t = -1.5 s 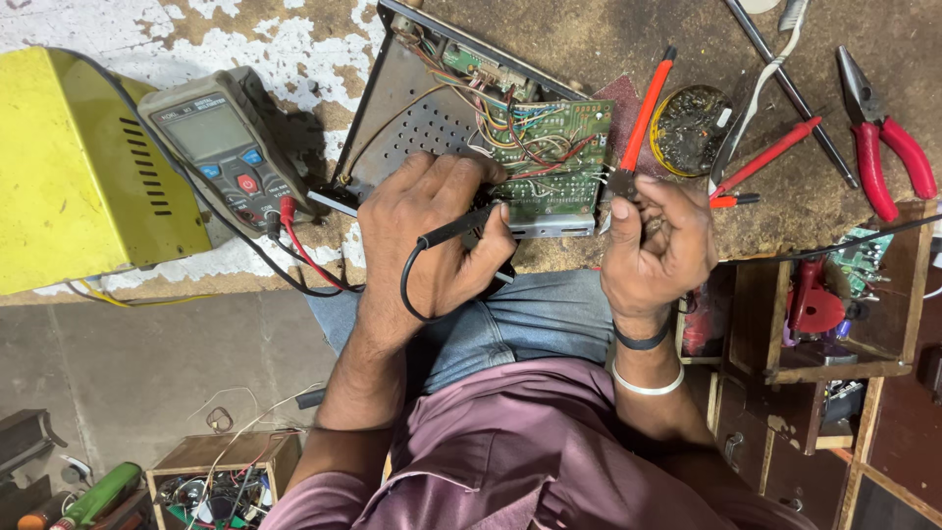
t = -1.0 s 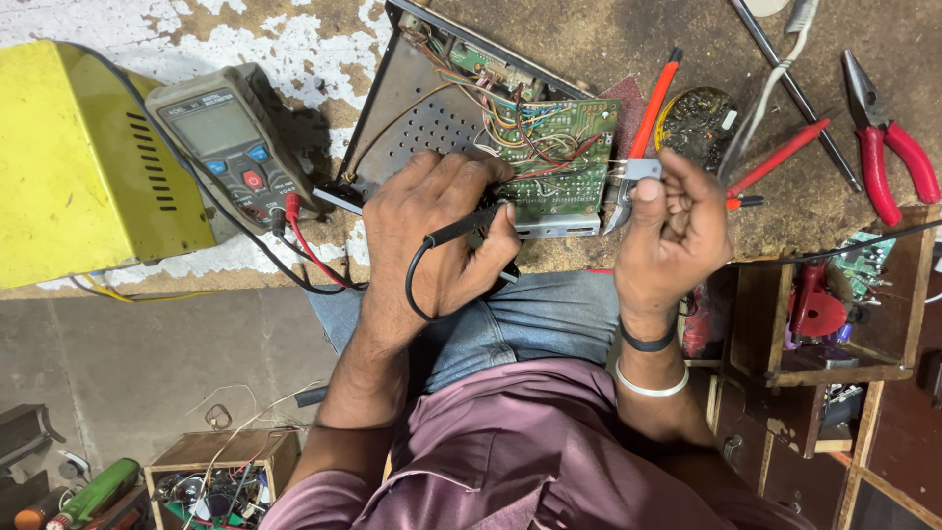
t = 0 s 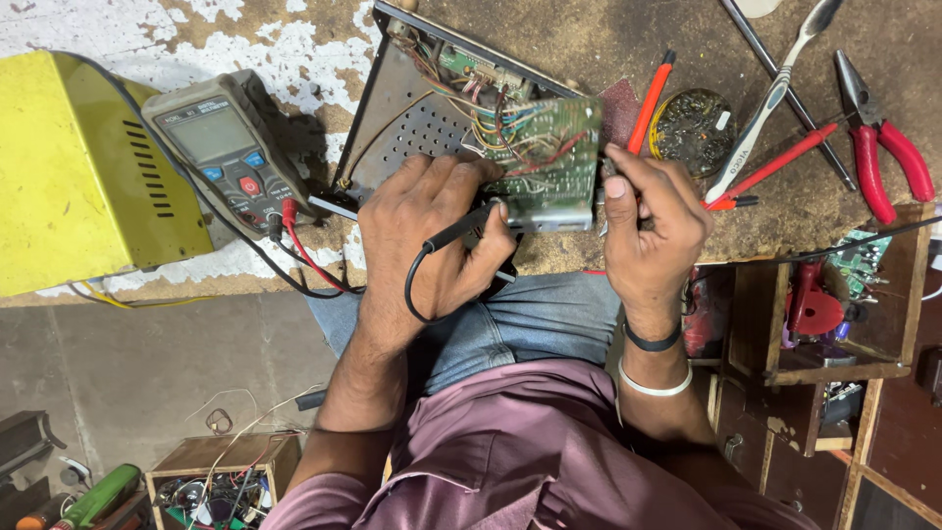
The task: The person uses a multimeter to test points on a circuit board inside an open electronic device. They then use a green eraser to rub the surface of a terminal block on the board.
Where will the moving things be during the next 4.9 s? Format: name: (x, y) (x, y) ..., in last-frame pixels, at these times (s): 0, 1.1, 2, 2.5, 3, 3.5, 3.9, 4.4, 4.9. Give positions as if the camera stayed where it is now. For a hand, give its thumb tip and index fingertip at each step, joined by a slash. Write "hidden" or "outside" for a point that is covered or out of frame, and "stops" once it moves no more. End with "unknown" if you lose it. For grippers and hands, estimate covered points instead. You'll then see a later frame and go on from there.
green circuit board: (545, 162) (587, 154) (551, 155) (560, 152) (557, 156) (563, 149) (561, 150) stops
small black transistor with metal legs: (608, 166) hidden (615, 163) (621, 164) (622, 153) stops
left hand: (504, 214)/(488, 177) (530, 204)/(521, 168) (504, 215)/(493, 172) (513, 213)/(502, 169) (514, 214)/(504, 171) (515, 219)/(509, 164) (512, 218)/(506, 163) stops
right hand: (607, 175)/(619, 150) (632, 181)/(643, 150) (620, 167)/(615, 144) (624, 167)/(626, 146) (629, 156)/(623, 142) (621, 148)/(623, 124) (610, 159)/(617, 131) (612, 154)/(615, 133) (623, 154)/(635, 139)

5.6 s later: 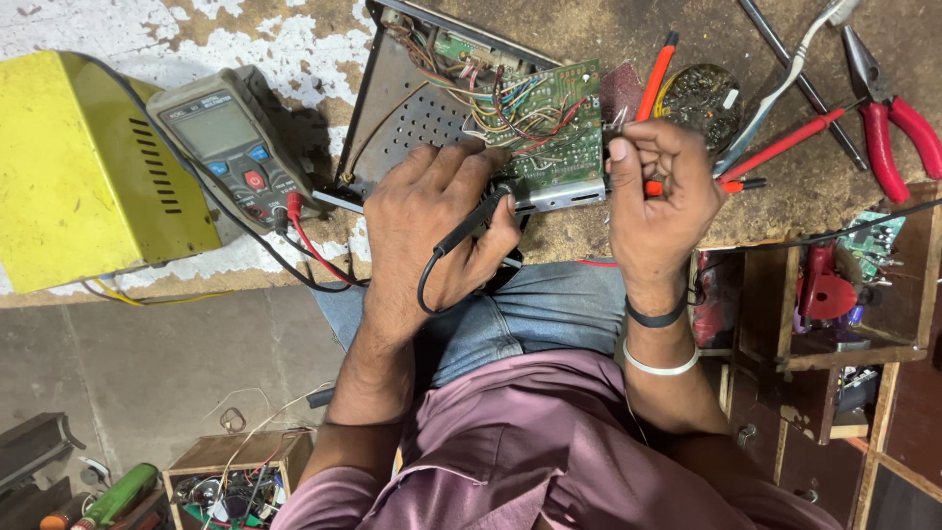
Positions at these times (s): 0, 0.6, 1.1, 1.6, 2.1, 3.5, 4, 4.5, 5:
right hand: (616, 142)/(634, 130) (623, 127)/(623, 114) (613, 146)/(632, 117) (615, 140)/(633, 117) (609, 141)/(625, 116) (606, 136)/(615, 107) stops

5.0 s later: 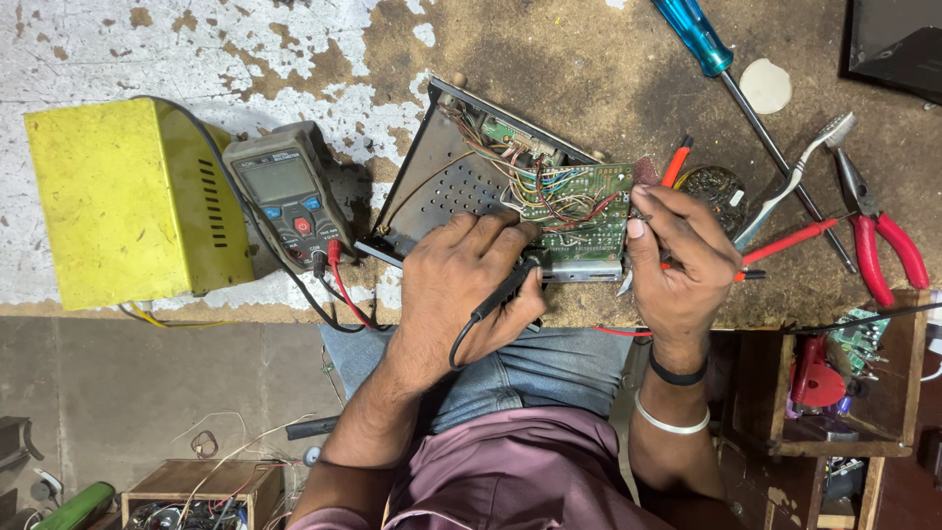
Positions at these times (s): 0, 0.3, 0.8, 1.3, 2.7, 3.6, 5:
right hand: (635, 217)/(642, 191) (634, 221)/(641, 191) (632, 228)/(664, 182) (625, 229)/(661, 188) (636, 211)/(644, 191) (619, 225)/(659, 190) (630, 216)/(652, 191)

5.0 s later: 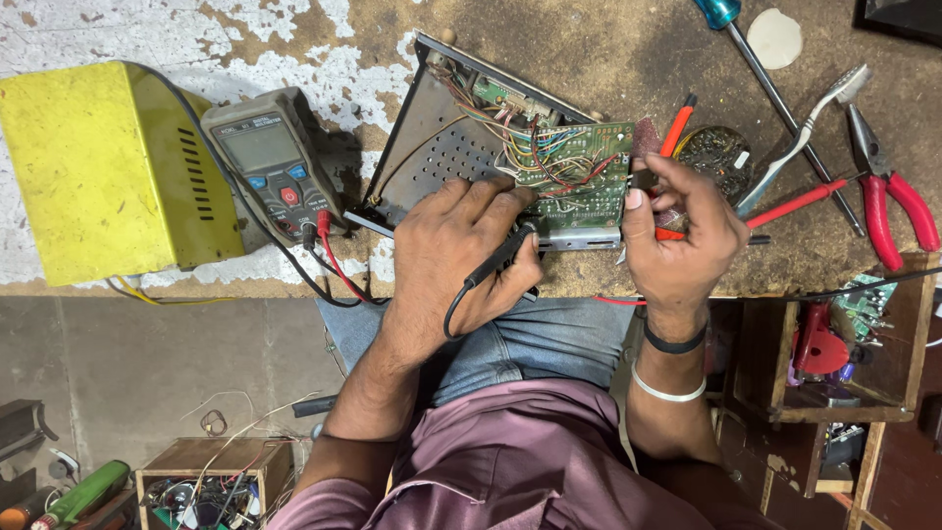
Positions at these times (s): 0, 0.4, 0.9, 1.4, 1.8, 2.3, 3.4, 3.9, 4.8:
black multimeter probe: (499, 256) (498, 258) (497, 258) (497, 261) (497, 261) (495, 260) (506, 256) (516, 256) (514, 270)
small black transistor with metal legs: (643, 178) (641, 181) (635, 187) (635, 188) (635, 191) (630, 189) (702, 63) stops
orange-handled wire cutters: (674, 135) (674, 135) (674, 135) (674, 135) (674, 135) (674, 135) (674, 135) (674, 135) (655, 199)
left hand: (534, 246)/(525, 193) (534, 246)/(525, 193) (532, 247)/(523, 195) (533, 248)/(523, 196) (533, 247)/(523, 195) (534, 247)/(521, 195) (538, 239)/(531, 188) (546, 231)/(543, 181) (538, 242)/(531, 195)
right hand: (633, 185)/(656, 158) (618, 202)/(651, 162) (624, 194)/(638, 173) (639, 191)/(644, 168) (636, 196)/(644, 177) (623, 199)/(638, 175) (806, 225)/(805, 225) (695, 215)/(696, 184) (637, 168)/(666, 142)

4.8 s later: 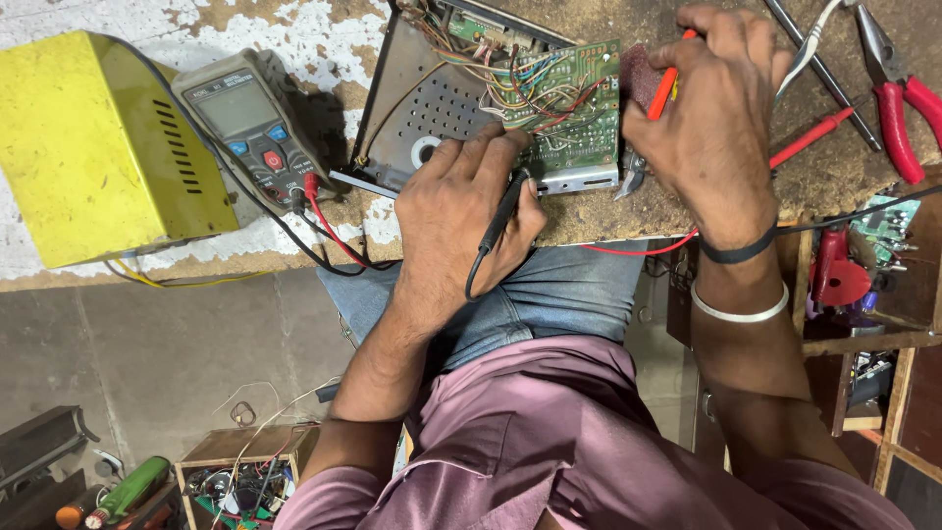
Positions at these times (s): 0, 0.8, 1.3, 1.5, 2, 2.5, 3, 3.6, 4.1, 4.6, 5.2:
green circuit board: (567, 118) (557, 121) (559, 123) (559, 123) (588, 115) (621, 107) (513, 172) (481, 157) (512, 176) (510, 167) (510, 165)
black multimeter probe: (502, 213) (479, 235) (563, 189) (594, 172) (667, 131) stops
green-backed maroon sandpaper piece: (637, 77) (673, 19) (795, 77) (844, 100) (670, 221) (690, 185) (597, 225) (610, 191) (590, 190) (581, 184) (595, 167)
orange-handled wire cutters: (651, 125) (677, 95) (644, 108) stops
left hand: (529, 186)/(516, 136) (508, 200)/(487, 144) (611, 248)/(626, 154) (655, 160)/(644, 52) (605, 150)/(584, 25) (648, 143)/(626, 56) (506, 39)/(473, 105) (531, 235)/(458, 101) (566, 260)/(506, 157) (546, 255)/(508, 159) (544, 253)/(507, 157)
right hand: (631, 99)/(661, 65) outside/(725, 9) (878, 58)/(828, 71) (866, 103)/(836, 137) (641, 246)/(719, 179) (698, 196)/(681, 162) (572, 224)/(575, 187) (589, 192)/(599, 172) (571, 210)/(574, 191) (576, 221)/(570, 200) (572, 206)/(571, 194)

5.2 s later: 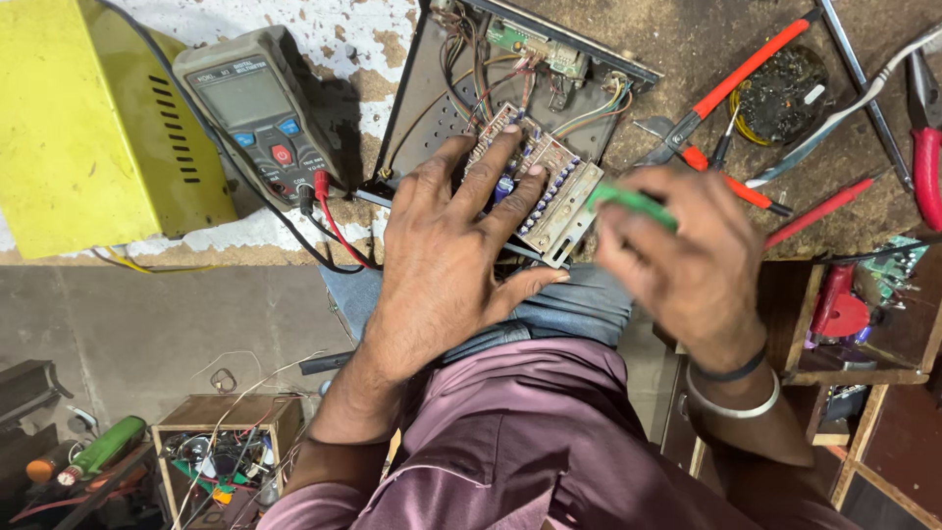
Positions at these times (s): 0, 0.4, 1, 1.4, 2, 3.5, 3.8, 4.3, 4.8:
green-backed maroon sandpaper piece: (633, 205) (603, 247) (589, 267) (605, 234) (577, 265) (615, 223) (611, 232) (621, 218) (623, 206)
right hand: (597, 234)/(599, 225) (583, 247)/(588, 241) (577, 275)/(579, 260) (589, 247)/(596, 242) (571, 285)/(585, 274) (627, 238)/(587, 212) (617, 244)/(585, 214) (621, 234)/(593, 212) (637, 247)/(598, 209)

